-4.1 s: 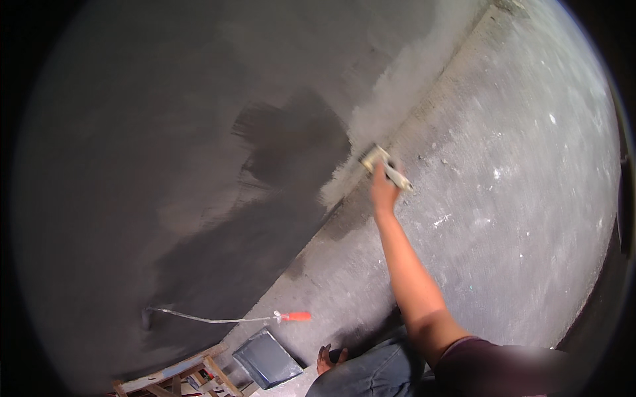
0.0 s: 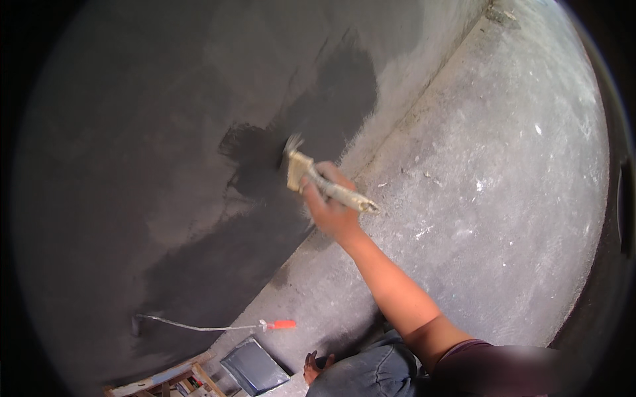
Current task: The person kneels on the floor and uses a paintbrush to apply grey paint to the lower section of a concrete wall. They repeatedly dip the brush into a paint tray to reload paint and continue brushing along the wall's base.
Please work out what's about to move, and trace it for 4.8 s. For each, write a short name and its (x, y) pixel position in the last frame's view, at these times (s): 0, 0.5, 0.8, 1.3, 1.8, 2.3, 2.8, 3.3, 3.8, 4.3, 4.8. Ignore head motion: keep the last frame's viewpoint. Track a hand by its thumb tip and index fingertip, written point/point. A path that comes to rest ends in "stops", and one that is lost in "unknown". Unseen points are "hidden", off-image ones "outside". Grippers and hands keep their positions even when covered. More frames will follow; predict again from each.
paintbrush with cream handle: (318, 181) (390, 115) (269, 229) (292, 225) (252, 253) (291, 240) (297, 215) (313, 214) (337, 227) (322, 229) (293, 233)
right hand: (309, 177)/(312, 177) (369, 107)/(372, 104) (260, 234)/(262, 225) (285, 231)/(288, 222) (246, 243)/(250, 232) (286, 244)/(289, 239) (294, 214)/(302, 197) (304, 210)/(309, 192) (328, 221)/(333, 211) (316, 227)/(319, 213) (290, 231)/(296, 204)

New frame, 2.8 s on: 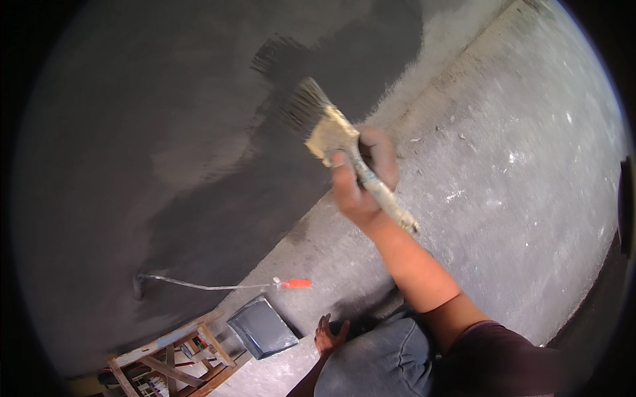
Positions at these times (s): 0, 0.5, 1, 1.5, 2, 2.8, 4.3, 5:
paintbrush with cream handle: (346, 149) (351, 158) (371, 178) (355, 178) (330, 176) (375, 133) (418, 118) (431, 99)
right hand: (343, 147)/(353, 129) (343, 151)/(348, 133) (361, 170)/(367, 160) (349, 175)/(353, 160) (327, 173)/(336, 142) (376, 129)/(376, 115) (414, 107)/(416, 104) (424, 88)/(423, 86)

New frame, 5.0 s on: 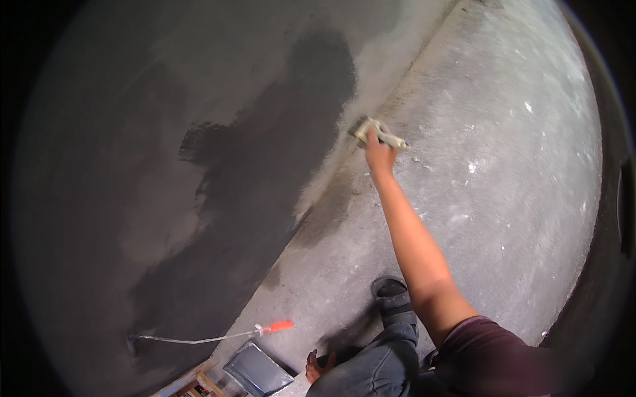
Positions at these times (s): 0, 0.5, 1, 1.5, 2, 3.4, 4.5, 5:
paintbrush with cream handle: (376, 132) (378, 120) (391, 53) (396, 84) (400, 93) (404, 87) (378, 118) (402, 100)
right hand: (366, 123)/(367, 120) (372, 109)/(375, 105) (382, 44)/(375, 37) (387, 75)/(393, 76) (388, 80)/(389, 79) (393, 76)/(397, 72) (373, 105)/(375, 103) (396, 89)/(395, 91)

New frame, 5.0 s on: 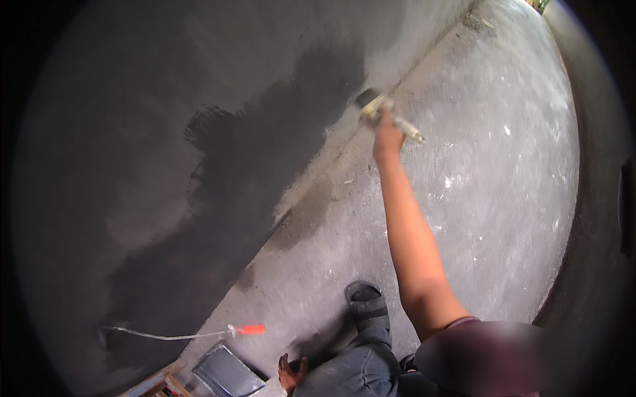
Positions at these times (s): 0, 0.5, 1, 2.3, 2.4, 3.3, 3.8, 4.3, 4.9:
paintbrush with cream handle: (388, 114) (369, 122) (380, 90) (173, 385) outside (281, 236) (311, 179) (323, 185) (300, 190)
left hand: (305, 360)/(284, 355) (303, 360)/(283, 355) (306, 362)/(284, 357) (297, 387)/(299, 389) (307, 387)/(310, 394) (305, 377)/(307, 392) outside (304, 386)/outside (306, 387)/outside
right hand: (383, 104)/(381, 105) (366, 112)/(361, 110) (374, 78)/(367, 72) (199, 394)/(161, 379) outside (287, 248)/(264, 224) (311, 184)/(306, 176) (322, 187)/(315, 182) (293, 190)/(288, 186)

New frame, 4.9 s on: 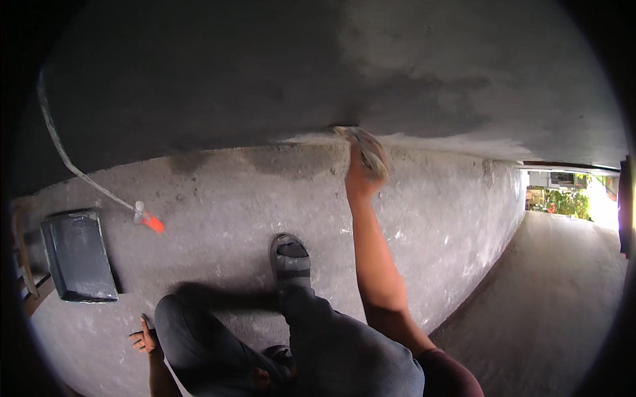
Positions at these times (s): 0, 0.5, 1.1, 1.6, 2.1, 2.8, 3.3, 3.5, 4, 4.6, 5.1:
paintbrush with cream handle: (362, 148) (372, 157) (414, 161) (352, 164) (41, 290) (80, 224) (84, 261) (62, 236) (59, 243) (62, 250) (67, 247)
left hand: (140, 317)/(133, 333) (145, 318)/(135, 329) (149, 318)/(135, 320) (146, 316)/(132, 327) (163, 308)/(139, 327) (166, 312)/(138, 329) stops
right hand: (354, 142)/(357, 135) (369, 153)/(375, 147) (414, 163)/(423, 155) (450, 162)/(380, 103) unknown

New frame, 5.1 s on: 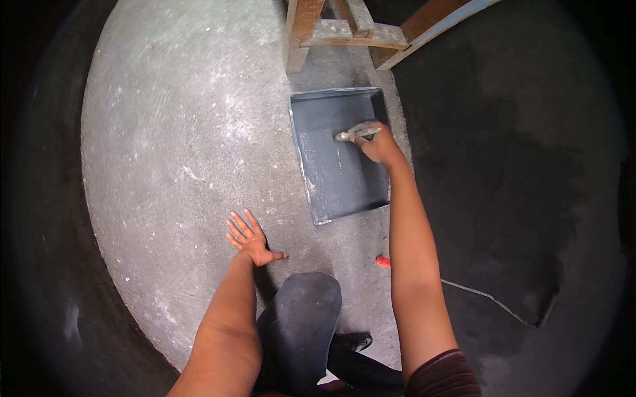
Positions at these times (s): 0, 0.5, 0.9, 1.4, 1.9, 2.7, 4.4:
paintbrush with cream handle: (356, 134) (348, 109) (347, 114) (367, 169) (382, 172) (441, 281) (399, 373)
left hand: (287, 257)/(244, 211) (288, 257)/(244, 211) (286, 257)/(243, 211) (286, 257)/(243, 211) (284, 258)/(241, 212) (261, 232)/(227, 192) (381, 310)/(386, 291)
right hand: (354, 136)/(352, 131) (342, 114)/(341, 110) (345, 117)/(344, 112) (363, 173)/(361, 164) (379, 167)/(381, 167) (452, 284)/(449, 268) (401, 376)/(400, 371)

